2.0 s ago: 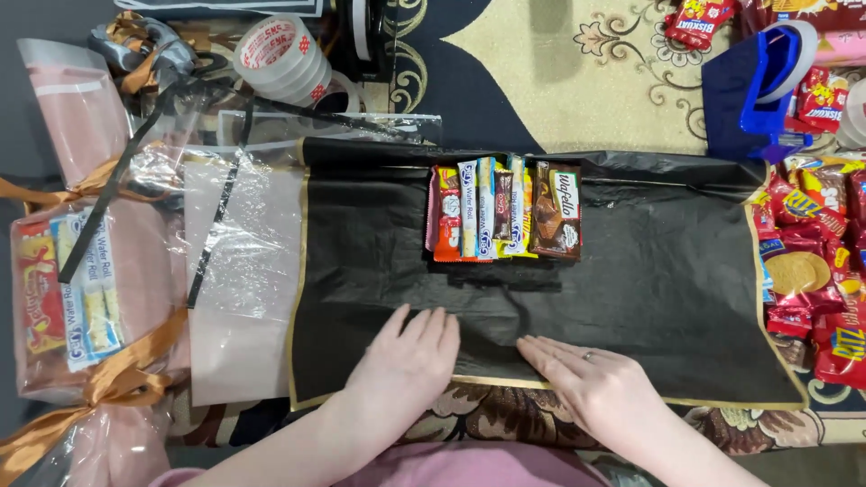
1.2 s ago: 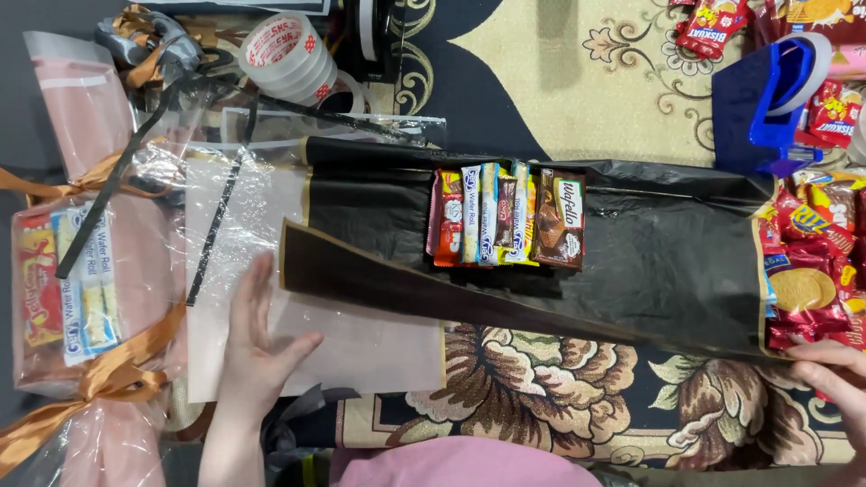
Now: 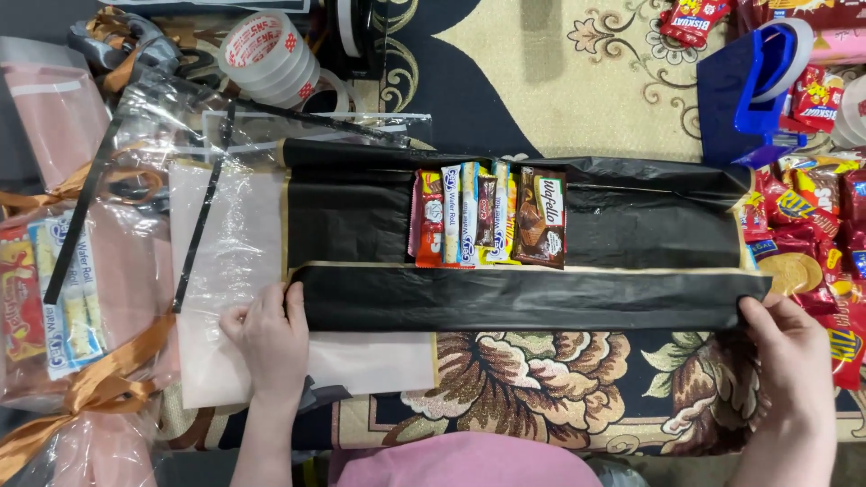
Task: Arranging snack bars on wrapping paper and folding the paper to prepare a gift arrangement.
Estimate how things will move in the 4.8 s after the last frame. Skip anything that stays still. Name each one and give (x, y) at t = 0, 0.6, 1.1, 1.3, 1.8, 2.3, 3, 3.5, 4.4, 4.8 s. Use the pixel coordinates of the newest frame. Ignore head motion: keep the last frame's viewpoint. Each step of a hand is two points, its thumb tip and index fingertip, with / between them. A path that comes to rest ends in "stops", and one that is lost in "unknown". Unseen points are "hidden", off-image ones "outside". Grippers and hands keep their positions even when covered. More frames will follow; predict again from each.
black wrapping paper with gold border: (521, 268) (516, 269) (516, 269) (516, 268) (516, 269) (511, 267) (510, 270) (513, 268) (511, 231) (513, 226)
left hand: (299, 287)/(295, 295) (417, 310)/(409, 281) (438, 313)/(429, 275) (437, 311)/(430, 269) (437, 311)/(424, 269) (424, 289)/(412, 266) (448, 331)/(443, 280) (369, 317)/(391, 274) (325, 267)/(309, 246) (427, 278)/(431, 270)
right hand: (745, 301)/(751, 314) (709, 292)/(733, 291) (557, 271)/(557, 252) (552, 256)/(540, 249) (553, 260)/(543, 248) (510, 333)/(514, 306) (517, 317)/(511, 302) (616, 314)/(593, 293) (645, 267)/(663, 268) (639, 255)/(662, 247)

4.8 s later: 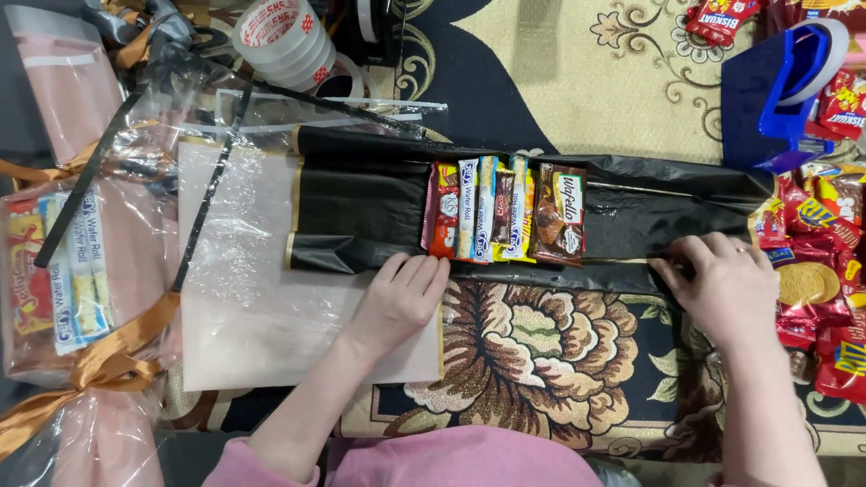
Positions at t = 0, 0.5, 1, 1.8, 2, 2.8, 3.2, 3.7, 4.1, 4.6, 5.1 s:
left hand: (439, 273)/(444, 264) (441, 261)/(443, 261) (444, 255)/(465, 247) (446, 251)/(463, 246) (449, 251)/(464, 245) (525, 254)/(541, 252) (526, 253)/(540, 253) (527, 253)/(540, 253) (526, 251)/(539, 253) (525, 251)/(538, 254) (529, 244)/(530, 254)
right hand: (654, 259)/(678, 252) (572, 276)/(573, 271) (577, 270)/(572, 260) (552, 273)/(550, 254) (554, 265)/(550, 258) (582, 271)/(581, 264) (587, 265)/(582, 260) (581, 269)/(594, 238) (581, 263)/(583, 246) (579, 264)/(585, 252) (702, 279)/(706, 272)

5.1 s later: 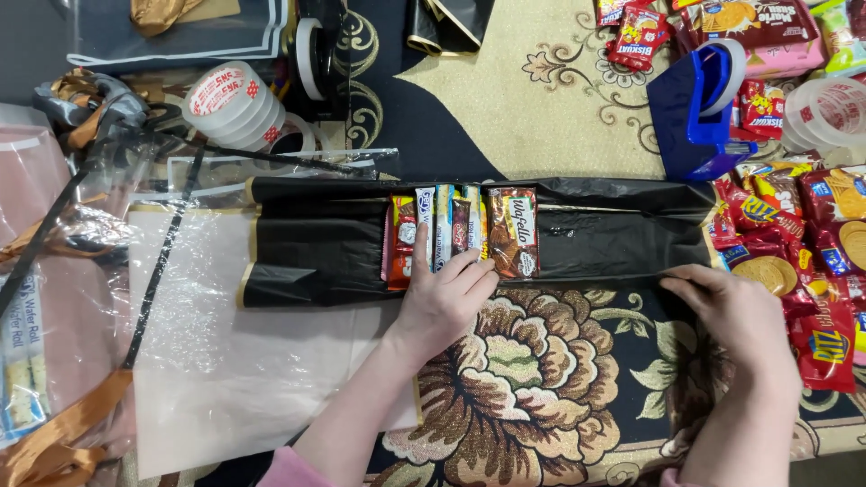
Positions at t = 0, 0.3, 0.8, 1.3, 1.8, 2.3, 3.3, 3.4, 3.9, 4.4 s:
piece of clear tape: hidden hidden hidden hidden hidden (732, 163) (534, 274) stops
left hand: (488, 272)/(491, 282) (488, 271)/(491, 280) (482, 279)/(497, 279) (487, 272)/(505, 263) (501, 274)/(503, 268) (506, 268)/(506, 261) (510, 272)/(521, 261) stops
right hand: (666, 287)/(670, 280) (735, 245)/(712, 232) (538, 279)/(538, 277) (763, 141)/(753, 141) (751, 129)/(755, 138) (731, 165)/(736, 178) (545, 285)/(549, 279) (545, 286)/(549, 282) (540, 285)/(543, 282) (536, 291)/(540, 285)

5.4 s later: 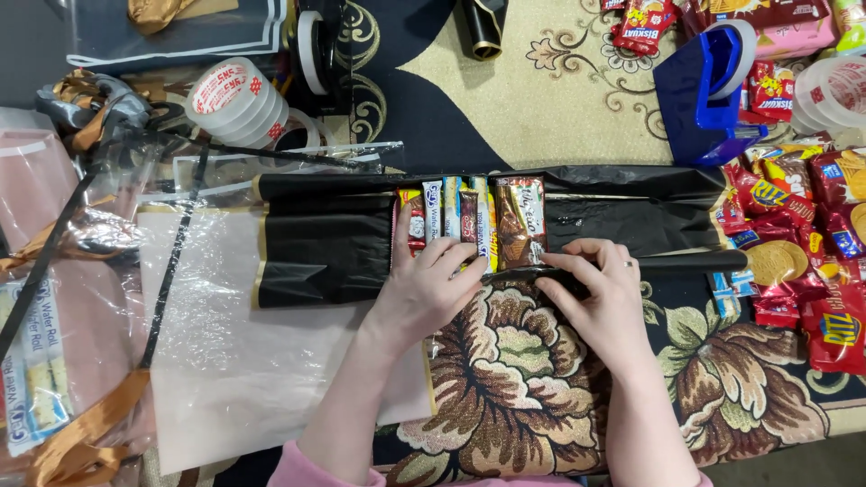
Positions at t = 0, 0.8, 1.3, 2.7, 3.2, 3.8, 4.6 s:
piece of clear tape: hidden (737, 115) (738, 159) (513, 266) (484, 276) (476, 283) (476, 282)
left hand: (480, 277)/(483, 264) (478, 273)/(472, 284) (473, 272)/(462, 289) (460, 269)/(468, 272) (457, 273)/(466, 275) (457, 273)/(473, 268) (458, 272)/(472, 270)
right hand: (539, 281)/(545, 259) (742, 116)/(745, 119) (743, 163)/(748, 170) (523, 279)/(521, 264) (506, 283)/(508, 279) (489, 294)/(494, 288) (487, 290)/(493, 283)

